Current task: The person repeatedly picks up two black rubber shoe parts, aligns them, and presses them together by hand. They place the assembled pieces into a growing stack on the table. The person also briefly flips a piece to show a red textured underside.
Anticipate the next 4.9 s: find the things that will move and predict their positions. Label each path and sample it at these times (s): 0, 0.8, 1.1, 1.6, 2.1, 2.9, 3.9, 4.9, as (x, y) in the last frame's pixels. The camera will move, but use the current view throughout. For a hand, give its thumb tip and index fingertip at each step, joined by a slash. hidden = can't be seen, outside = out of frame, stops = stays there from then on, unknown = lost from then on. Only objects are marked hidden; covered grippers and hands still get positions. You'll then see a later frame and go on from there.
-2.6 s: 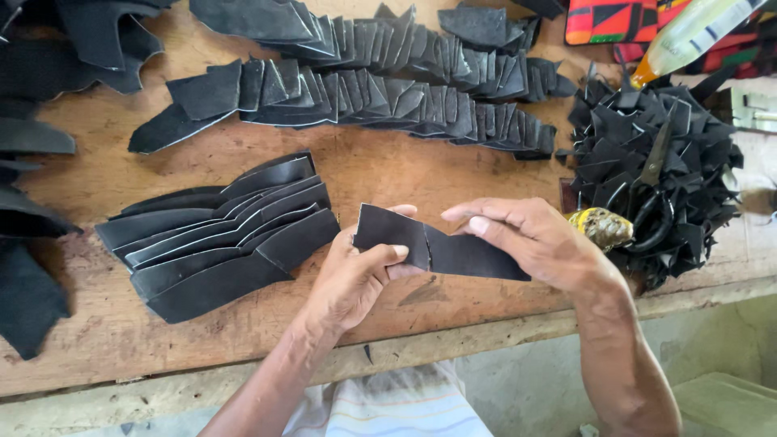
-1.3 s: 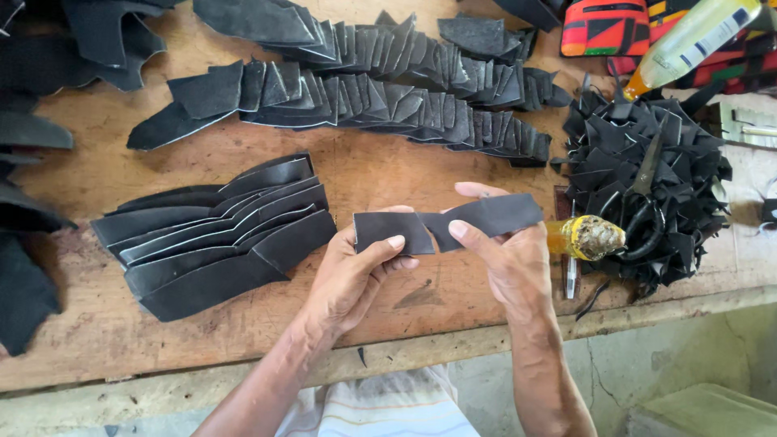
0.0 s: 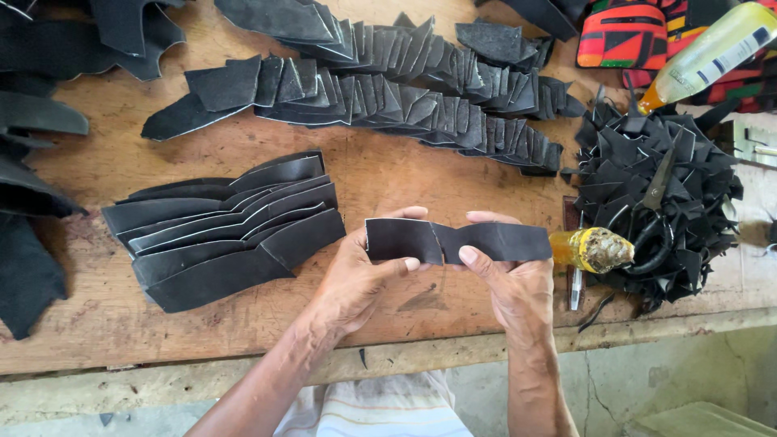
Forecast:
black two-piece rubber strip: (456, 243) (485, 275) (486, 276) (486, 274) (484, 273) (484, 271) (481, 273) (475, 274)
left hand: (420, 268)/(422, 219) (405, 251)/(442, 239) (404, 250)/(444, 241) (405, 248)/(444, 240) (395, 237)/(444, 237) (376, 226)/(445, 235) (437, 280)/(437, 240) (443, 286)/(437, 240)
right hand: (464, 251)/(475, 217) (500, 288)/(516, 254) (501, 291)/(516, 257) (503, 286)/(516, 255) (504, 287)/(518, 256) (506, 285)/(516, 253) (500, 292)/(511, 252) (476, 303)/(497, 256)

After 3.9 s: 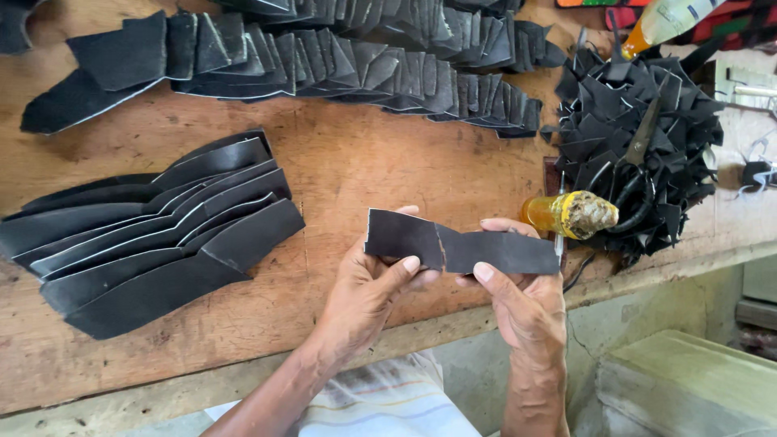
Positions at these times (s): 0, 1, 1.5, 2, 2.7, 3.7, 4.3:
black two-piece rubber strip: (461, 249) (455, 251) (455, 252) (449, 253) (446, 253) (460, 257) (461, 256)
left hand: (415, 261)/(413, 216) (421, 267)/(412, 216) (422, 265)/(415, 221) (408, 266)/(397, 271) (363, 222)/(417, 223) (344, 217)/(418, 221) (342, 217)/(418, 221)
right hand: (482, 268)/(492, 224) (458, 282)/(478, 229) (454, 285)/(477, 231) (449, 289)/(474, 229) (447, 284)/(474, 235) (463, 286)/(488, 239) (466, 284)/(490, 238)

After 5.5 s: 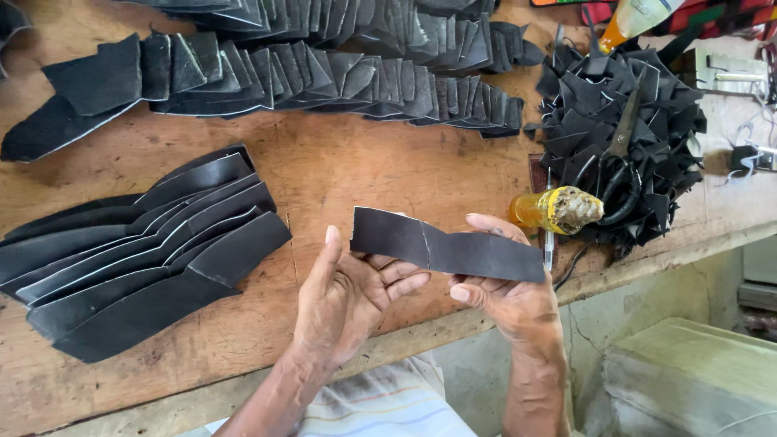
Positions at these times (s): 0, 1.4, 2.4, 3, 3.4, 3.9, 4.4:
black two-piece rubber strip: (447, 250) (450, 253) (444, 243) (428, 217) (422, 228) stops
left hand: (332, 227)/(403, 225) (415, 261)/(420, 251) (411, 248)/(414, 241) (415, 241)/(410, 215) (417, 234)/(396, 213) (420, 232)/(407, 209) (419, 231)/(410, 204)
right hand: (458, 292)/(474, 221) (439, 252)/(455, 222) (426, 236)/(440, 219) (442, 249)/(447, 210) (441, 239)/(445, 222) (446, 236)/(449, 218) (441, 237)/(442, 221)

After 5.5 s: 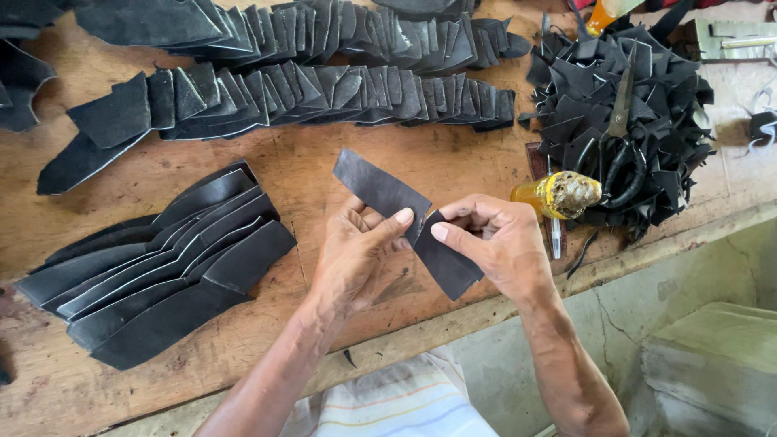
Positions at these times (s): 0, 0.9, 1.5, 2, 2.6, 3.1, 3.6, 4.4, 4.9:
black two-piece rubber strip: (418, 225) (420, 223) (415, 221) (412, 222) (408, 220) (408, 219) (406, 220) (401, 226) (398, 229)
left hand: (409, 215)/(401, 193) (409, 226)/(393, 203) (409, 225)/(393, 204) (405, 226)/(388, 194) (403, 221)/(386, 192) (400, 221)/(385, 194) (400, 224)/(388, 201) stops
right hand: (439, 230)/(436, 218) (434, 235)/(433, 220) (429, 236)/(427, 221) (427, 232)/(426, 217) (423, 234)/(423, 228) (421, 226)/(417, 228) (420, 229)/(417, 231) (419, 232)/(414, 227) (417, 236)/(415, 232)

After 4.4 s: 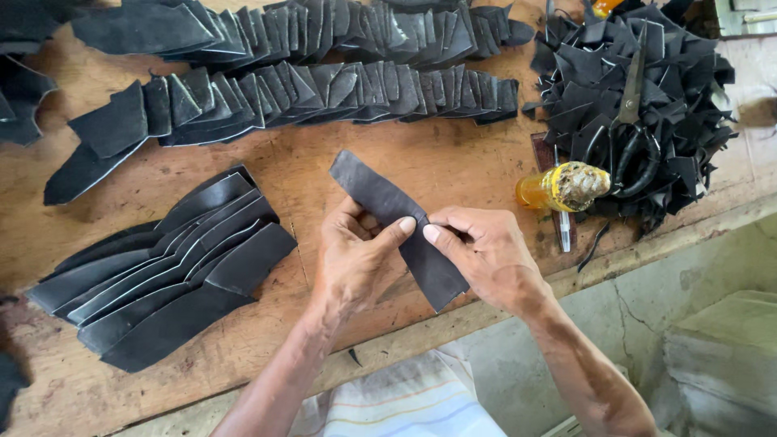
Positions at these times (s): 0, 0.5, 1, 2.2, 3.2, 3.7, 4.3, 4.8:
black two-piece rubber strip: (410, 225) (408, 228) (434, 217) (425, 203) (414, 209) stops
red textured strip: (544, 155) (544, 155) (544, 155) (544, 155) (602, 136) (671, 151) (421, 243) (461, 294)
clear pen: (563, 222) (563, 222) (563, 222) (563, 222) (609, 154) stops
left hand: (410, 223)/(399, 200) (412, 228)/(397, 202) (417, 248)/(415, 200) (424, 205)/(433, 161) (462, 242)/(474, 209) (494, 278)/(484, 230) (409, 252)/(427, 265) (462, 300)/(464, 281)
right hand: (428, 231)/(423, 225) (426, 235)/(425, 231) (449, 229)/(446, 209) (550, 294)/(531, 264) (606, 113)/(602, 88) (617, 188)/(597, 152) (481, 272)/(482, 198) (494, 289)/(485, 231)

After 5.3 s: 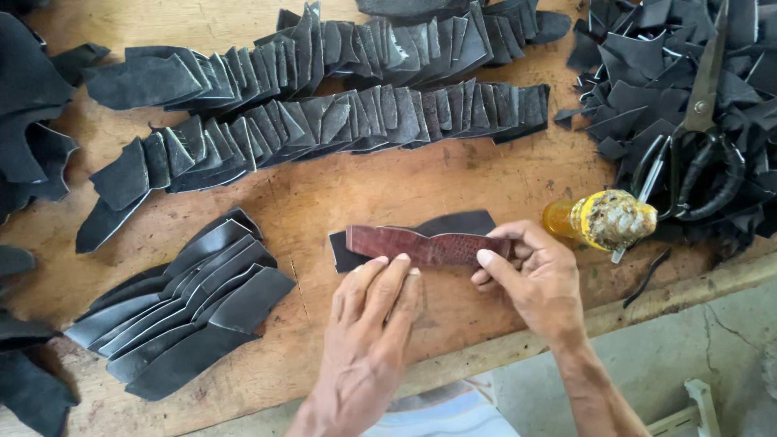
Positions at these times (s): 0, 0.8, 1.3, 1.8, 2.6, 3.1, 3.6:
left hand: (402, 318)/(408, 271) (416, 313)/(407, 264) stops
right hand: (484, 254)/(486, 236) (470, 241)/(469, 210) (470, 233)/(472, 214) stops

